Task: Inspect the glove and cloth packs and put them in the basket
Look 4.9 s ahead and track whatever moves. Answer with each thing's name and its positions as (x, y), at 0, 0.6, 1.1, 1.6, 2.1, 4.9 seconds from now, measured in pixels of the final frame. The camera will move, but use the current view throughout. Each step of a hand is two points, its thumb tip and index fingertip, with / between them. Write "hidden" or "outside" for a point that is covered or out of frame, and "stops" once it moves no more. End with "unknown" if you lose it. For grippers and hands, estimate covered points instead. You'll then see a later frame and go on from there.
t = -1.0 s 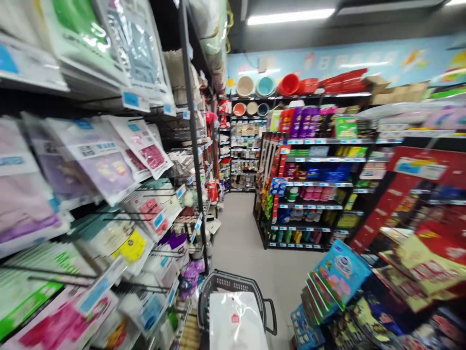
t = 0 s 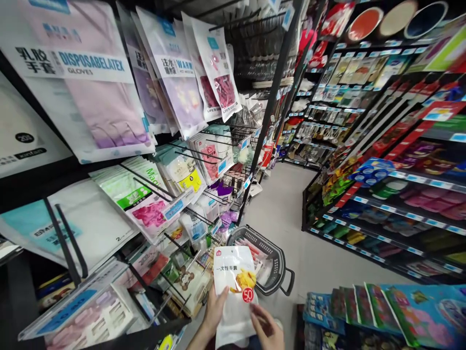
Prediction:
white disposable glove pack with red 50 label: (235, 293) (238, 298) (237, 304) (228, 308) (219, 303) hidden
left hand: (228, 286)/(226, 277) (227, 288)/(227, 279) (217, 278)/(218, 273) (209, 276)/(209, 280) (197, 273)/(198, 273) unknown
right hand: (253, 317)/(253, 306) (251, 317)/(249, 315) (254, 321)/(258, 329) (244, 324)/(242, 327) (240, 321)/(237, 321) (251, 327)/(248, 327)

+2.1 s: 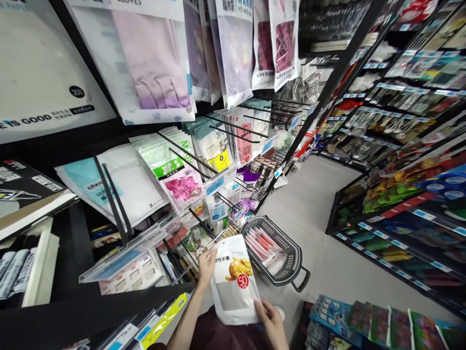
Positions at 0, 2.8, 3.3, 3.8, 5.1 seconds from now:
white disposable glove pack with red 50 label: (234, 280) hidden (196, 214) (190, 209) (190, 209)
right hand: (256, 303)/(251, 301) (264, 310)/(259, 308) (265, 307)/(260, 306) (271, 308)/(268, 307) (308, 266)/(305, 264)

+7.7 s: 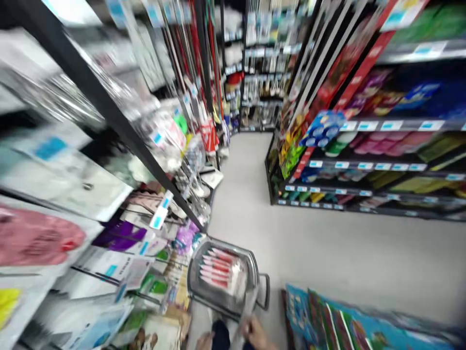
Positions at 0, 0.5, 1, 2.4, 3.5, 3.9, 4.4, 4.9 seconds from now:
white disposable glove pack with red 50 label: hidden hidden (243, 310) (254, 343) outside outside outside (262, 337)

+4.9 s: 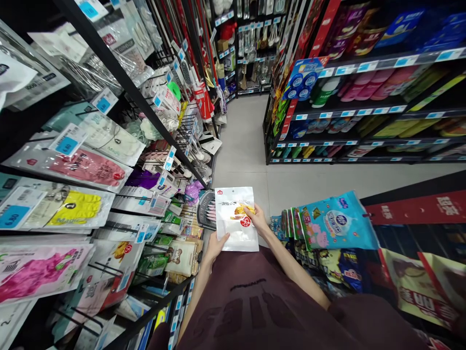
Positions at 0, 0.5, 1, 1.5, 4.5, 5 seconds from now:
white disposable glove pack with red 50 label: (237, 219) (238, 217) (238, 213) (238, 214) (266, 229) (266, 229)
left hand: (229, 234)/(230, 231) (232, 237)/(229, 229) (233, 234)/(229, 226) (233, 233)/(230, 228) (245, 252)/(258, 251) (246, 253)/(258, 250)

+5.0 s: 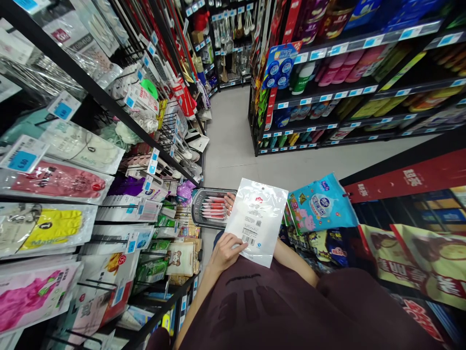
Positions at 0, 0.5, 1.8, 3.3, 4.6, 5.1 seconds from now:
white disposable glove pack with red 50 label: (256, 222) (227, 206) (221, 225) (137, 293) (114, 286) (111, 286)
left hand: (239, 248)/(250, 244) (224, 231)/(222, 226) (204, 243)/(188, 238) (126, 308)/(130, 301) (100, 301)/(107, 297) (92, 301)/(96, 300)

